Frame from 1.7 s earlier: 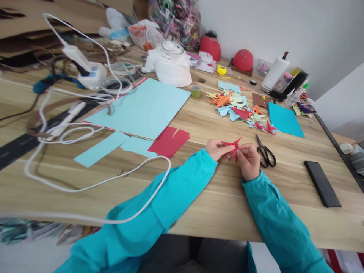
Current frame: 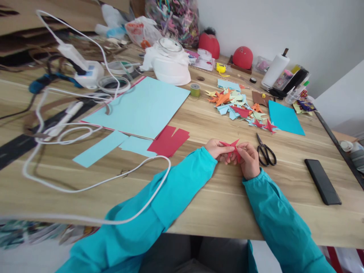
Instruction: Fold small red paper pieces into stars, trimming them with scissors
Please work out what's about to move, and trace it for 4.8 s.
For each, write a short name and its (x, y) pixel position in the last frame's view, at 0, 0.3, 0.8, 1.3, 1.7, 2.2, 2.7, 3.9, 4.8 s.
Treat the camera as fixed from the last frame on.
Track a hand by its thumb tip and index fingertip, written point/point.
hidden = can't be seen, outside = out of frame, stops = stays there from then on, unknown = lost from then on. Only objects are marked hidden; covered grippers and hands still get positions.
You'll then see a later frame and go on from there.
left hand: (238, 149)/(235, 154) (237, 145)/(234, 150) (234, 139)/(232, 150) (235, 143)/(231, 150) (233, 138)/(232, 147) (236, 146)/(232, 148) (233, 145)/(231, 141) (234, 142)/(230, 147) (234, 145)/(231, 147)
right hand: (237, 149)/(237, 148) (236, 148)/(237, 151) (234, 147)/(234, 153) (232, 150)/(231, 155) (233, 149)/(233, 153) (232, 150)/(230, 154) (234, 148)/(232, 155) (232, 153)/(227, 154) (233, 151)/(228, 153)

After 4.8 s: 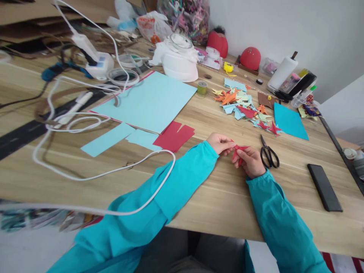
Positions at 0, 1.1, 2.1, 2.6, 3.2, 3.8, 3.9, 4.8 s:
left hand: (239, 145)/(236, 147) (238, 151)/(237, 148) (235, 155)/(237, 151) (236, 154)/(235, 150) (237, 152)/(236, 147) (234, 149)/(234, 147) (234, 149)/(234, 147) (242, 144)/(236, 147)
right hand: (238, 151)/(233, 153) (237, 151)/(236, 159) (235, 154)/(233, 157) (236, 153)/(233, 156) (237, 151)/(235, 155) (237, 152)/(234, 155) (237, 152)/(234, 154) (238, 149)/(235, 151)

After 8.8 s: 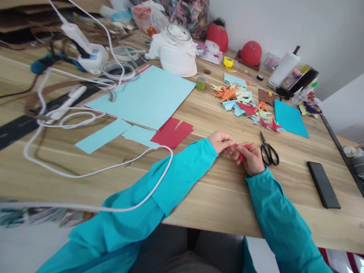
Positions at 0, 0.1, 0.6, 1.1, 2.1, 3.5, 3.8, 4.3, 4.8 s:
left hand: (240, 143)/(236, 146) (239, 142)/(236, 146) (242, 146)/(236, 147) (240, 144)/(236, 147) (238, 138)/(234, 144) (239, 145)/(233, 145) (240, 146)/(236, 150) (242, 151)/(237, 152) (241, 151)/(238, 153)

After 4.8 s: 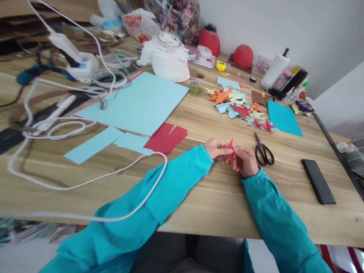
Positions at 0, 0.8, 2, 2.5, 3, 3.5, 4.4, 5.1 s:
red paper star: (231, 149) (233, 153) (238, 147) (232, 143) (234, 146) (234, 146) (233, 151) (231, 150)
left hand: (236, 152)/(233, 155) (237, 154)/(230, 157) (238, 151)/(234, 148) (234, 144)/(228, 142) (236, 151)/(231, 148) (235, 150)/(231, 146) (234, 152)/(232, 149) (232, 148)/(234, 145)
right hand: (234, 148)/(234, 158) (234, 150)/(232, 161) (244, 143)/(231, 159) (238, 145)/(237, 147) (233, 148)/(233, 148) (232, 149)/(234, 148) (235, 151)/(238, 151) (235, 151)/(236, 150)

